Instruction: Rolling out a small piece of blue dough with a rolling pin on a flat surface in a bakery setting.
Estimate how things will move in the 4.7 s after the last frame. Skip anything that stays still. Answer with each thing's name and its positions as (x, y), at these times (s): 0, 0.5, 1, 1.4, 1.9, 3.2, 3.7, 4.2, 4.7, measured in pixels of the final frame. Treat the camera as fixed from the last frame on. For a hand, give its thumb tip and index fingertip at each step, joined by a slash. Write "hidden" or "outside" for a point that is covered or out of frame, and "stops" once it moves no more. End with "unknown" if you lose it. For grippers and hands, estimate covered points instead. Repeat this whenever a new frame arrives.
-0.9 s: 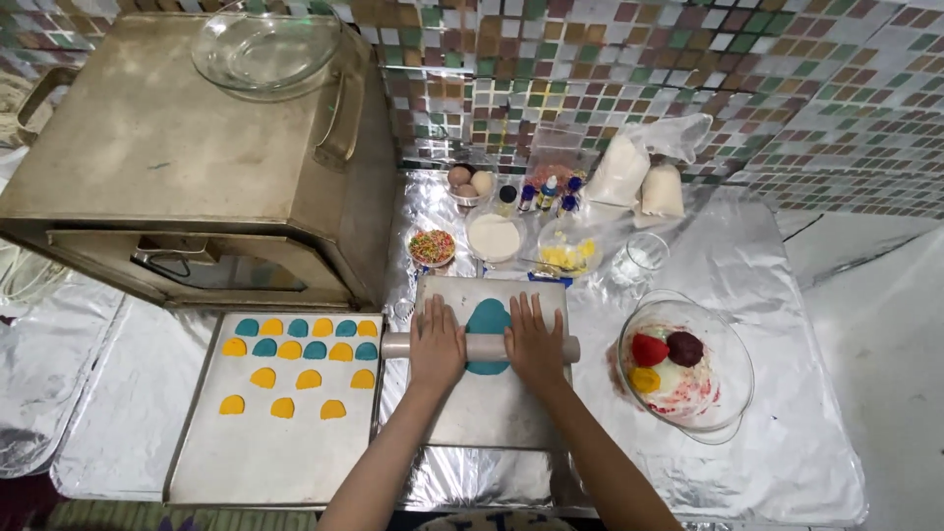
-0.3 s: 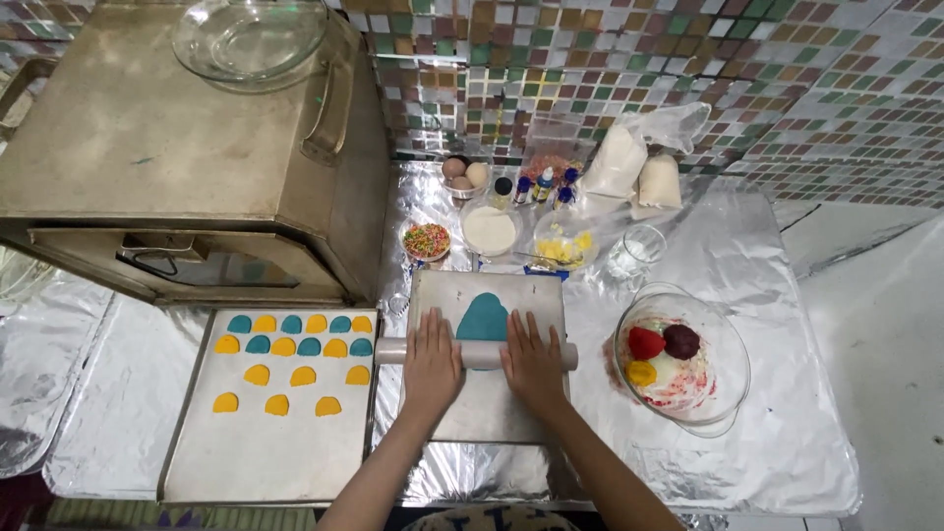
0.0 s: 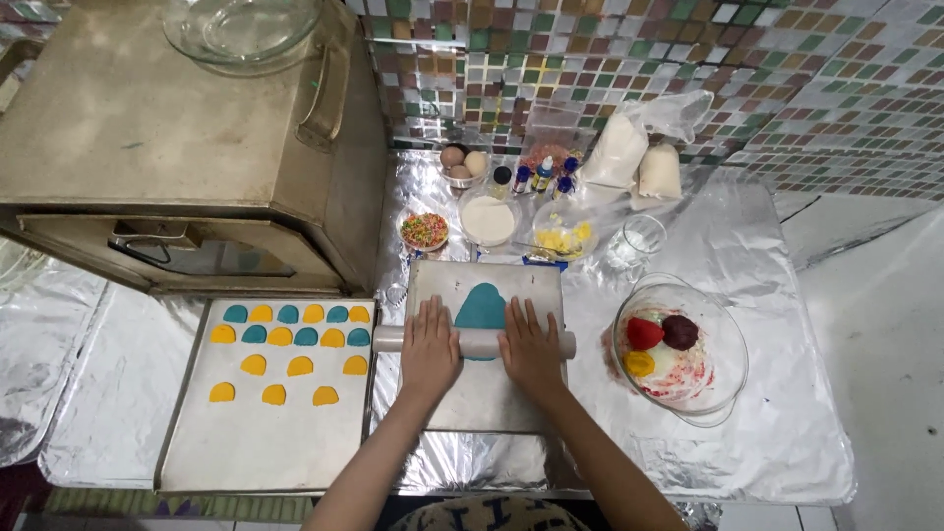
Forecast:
white rolling pin: (474, 342) (474, 348) (473, 342) (475, 358) (474, 375) (584, 350) stops
flattened blue dough: (479, 320) (479, 320) (479, 320) (479, 320) (479, 320) (486, 324) (485, 325) (486, 328) (508, 341)
left hand: (459, 330)/(446, 309) (460, 340)/(446, 316) (461, 324)/(448, 305) (460, 362)/(448, 331) (458, 390)/(443, 353) (469, 294)/(466, 291) (476, 295)/(467, 293) (480, 301)/(479, 300) (501, 345)/(501, 342)
right hand: (499, 335)/(505, 304) (494, 350)/(505, 314) (491, 334)/(504, 302) (492, 375)/(505, 334) (502, 402)/(507, 364) (578, 390)/(599, 362) (577, 387)/(600, 362) (576, 389)/(597, 361) (546, 366)/(513, 371)

